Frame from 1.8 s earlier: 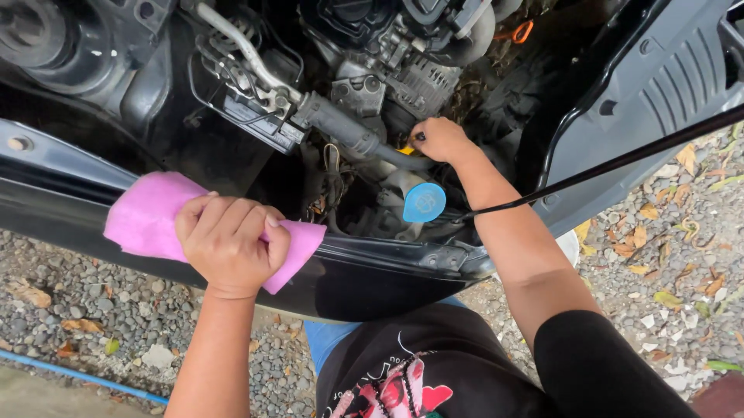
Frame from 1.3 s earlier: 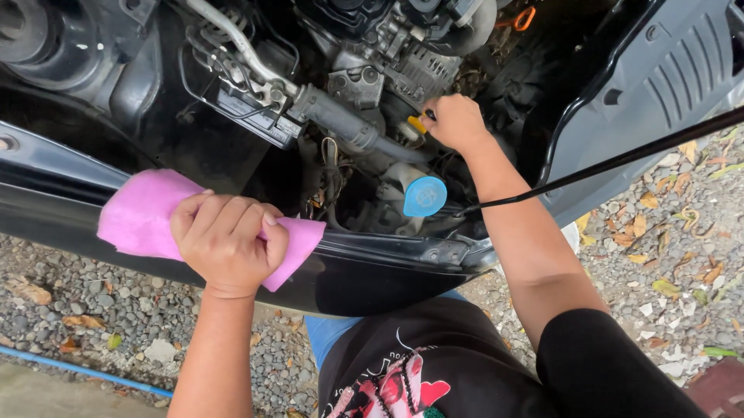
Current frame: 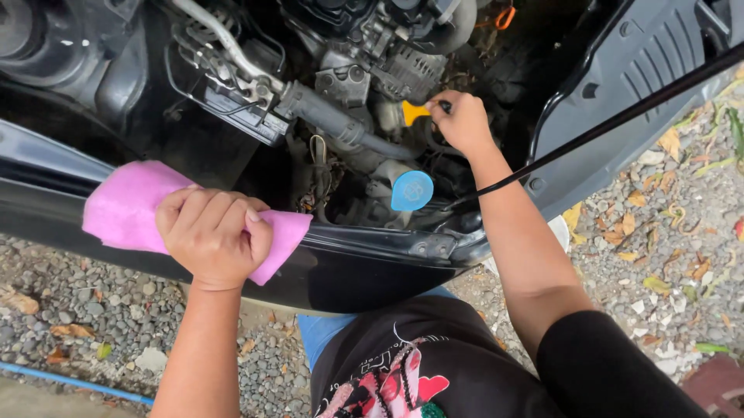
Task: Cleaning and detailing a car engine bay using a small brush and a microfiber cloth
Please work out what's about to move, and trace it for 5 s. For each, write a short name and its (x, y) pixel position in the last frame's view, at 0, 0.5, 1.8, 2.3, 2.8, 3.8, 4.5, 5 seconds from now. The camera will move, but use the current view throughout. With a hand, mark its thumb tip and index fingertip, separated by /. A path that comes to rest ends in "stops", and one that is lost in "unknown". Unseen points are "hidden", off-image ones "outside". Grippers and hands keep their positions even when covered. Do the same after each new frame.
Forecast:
yellow-handled paintbrush: (413, 113) (411, 118) (407, 140) (417, 117) (407, 100) (419, 72) (399, 96) (416, 79)
right hand: (430, 105)/(430, 103) (427, 112)/(429, 108) (420, 138)/(423, 133) (438, 118)/(435, 111) (429, 93)/(432, 98) (432, 77)/(428, 72) (410, 87)/(397, 87) (425, 73)/(413, 76)

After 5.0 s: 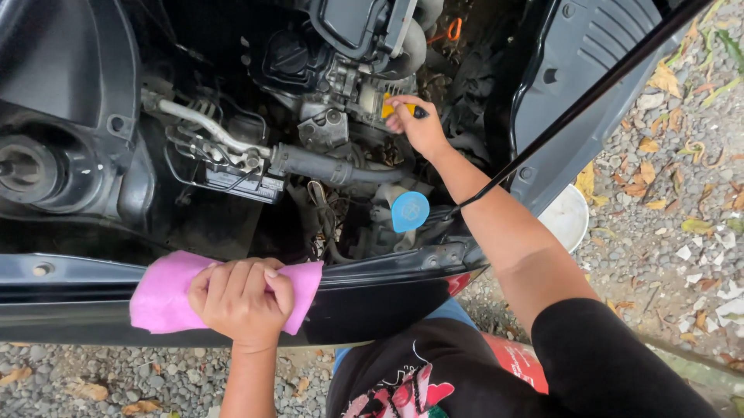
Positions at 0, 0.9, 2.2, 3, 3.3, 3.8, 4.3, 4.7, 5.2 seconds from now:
yellow-handled paintbrush: (388, 107) (388, 91) (375, 104) (379, 132) (386, 104) (393, 104) (403, 146) (431, 102) (434, 93)
right hand: (395, 100)/(384, 105) (389, 102)/(383, 99) (376, 125)/(368, 118) (382, 119)/(374, 123) (401, 92)/(384, 96) (403, 99)/(391, 98) (397, 136)/(395, 143) (424, 104)/(425, 101) (437, 103)/(432, 94)

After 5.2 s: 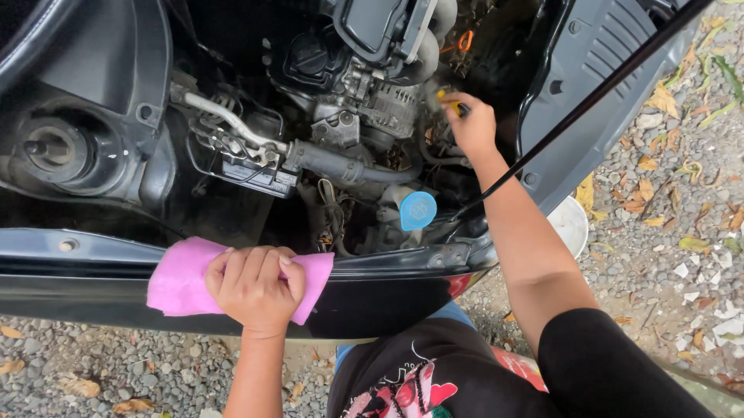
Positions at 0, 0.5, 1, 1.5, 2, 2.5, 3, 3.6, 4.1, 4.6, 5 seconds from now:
yellow-handled paintbrush: (444, 99) (397, 127) (397, 112) (434, 99) (437, 95) (426, 124) (419, 133) (398, 133) (407, 144) (399, 100) (395, 139)
pink microfiber cloth: (238, 280) (238, 279) (238, 280) (239, 279) (238, 278) (234, 273) (180, 281) (260, 280) (349, 278) stops
left hand: (280, 256)/(283, 267) (281, 256)/(284, 266) (281, 260)/(284, 266) (282, 258)/(284, 265) (280, 256)/(283, 266) (304, 252)/(294, 256) (256, 242)/(240, 265) (323, 257)/(312, 266) (402, 255)/(388, 250) stops
right hand: (447, 109)/(443, 100) (404, 137)/(397, 125) (405, 126)/(398, 117) (435, 103)/(434, 99) (434, 103)/(435, 96) (429, 128)/(427, 120) (416, 139)/(418, 135) (407, 147)/(399, 137) (406, 148)/(404, 147) (410, 101)/(407, 98) (396, 134)/(392, 134)

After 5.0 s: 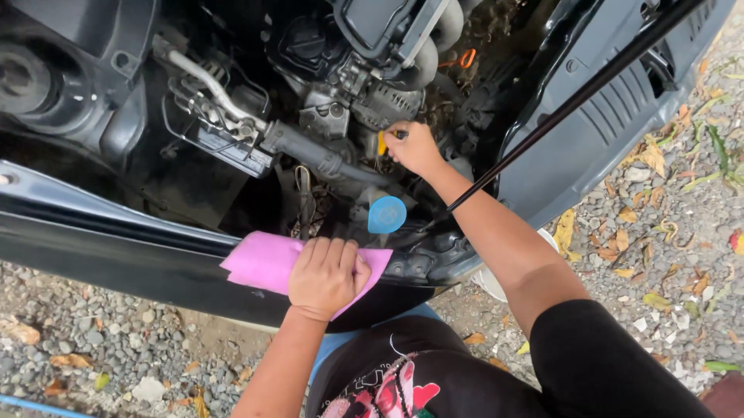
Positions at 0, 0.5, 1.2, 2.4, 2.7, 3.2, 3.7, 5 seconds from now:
yellow-handled paintbrush: (382, 142) (393, 123) (439, 138) (408, 131) (411, 116) (400, 109) (454, 89) (365, 116)
right hand: (385, 138)/(381, 137) (386, 126)/(387, 121) (437, 141)/(444, 143) (418, 135)/(411, 127) (419, 119)/(415, 112) (413, 103)/(408, 103) (452, 100)/(451, 91) (374, 127)/(363, 116)

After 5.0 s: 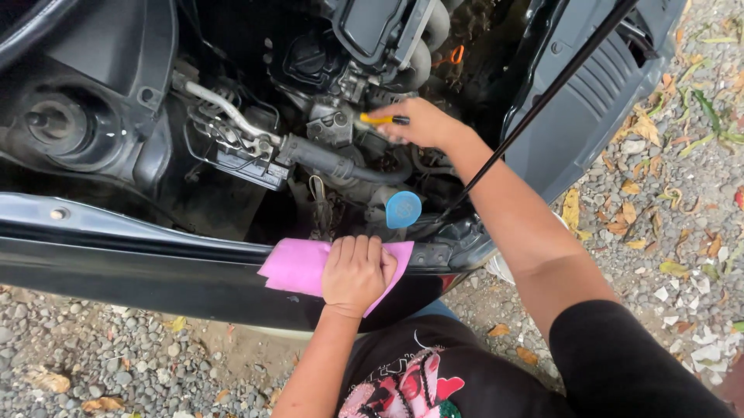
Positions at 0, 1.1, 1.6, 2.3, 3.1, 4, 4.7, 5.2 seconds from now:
yellow-handled paintbrush: (373, 120) (378, 131) (479, 171) (398, 201) (312, 47) (340, 79) (380, 117) (355, 89)
right hand: (383, 129)/(372, 121) (380, 141)/(376, 133) (481, 186)/(470, 180) (406, 235)/(391, 213) (303, 44)/(307, 36) (340, 107)/(329, 87) (382, 115)/(374, 112) (356, 88)/(349, 83)

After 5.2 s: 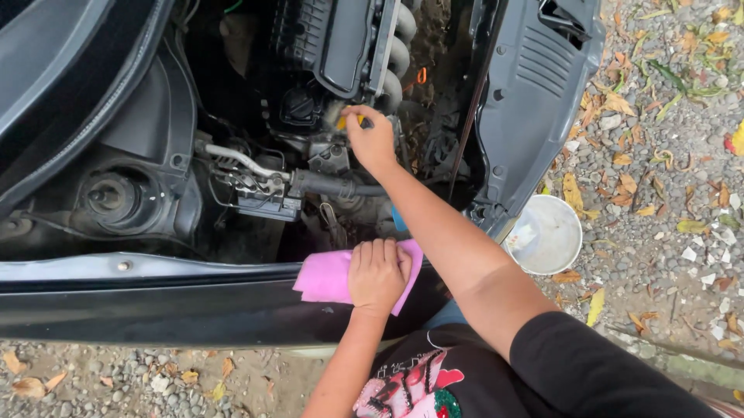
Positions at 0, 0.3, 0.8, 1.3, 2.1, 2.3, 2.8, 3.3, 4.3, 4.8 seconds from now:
yellow-handled paintbrush: (346, 121) (378, 139) (373, 133) (338, 126) (359, 126) (351, 153) (311, 149) (301, 151) (335, 143) (353, 159)
right hand: (348, 119)/(340, 117) (370, 138)/(365, 137) (367, 131)/(362, 130) (339, 133)/(332, 117) (355, 130)/(353, 129) (342, 151)/(344, 152) (309, 160)/(314, 154) (308, 155)/(302, 148) (330, 144)/(333, 145) (349, 155)/(350, 152)

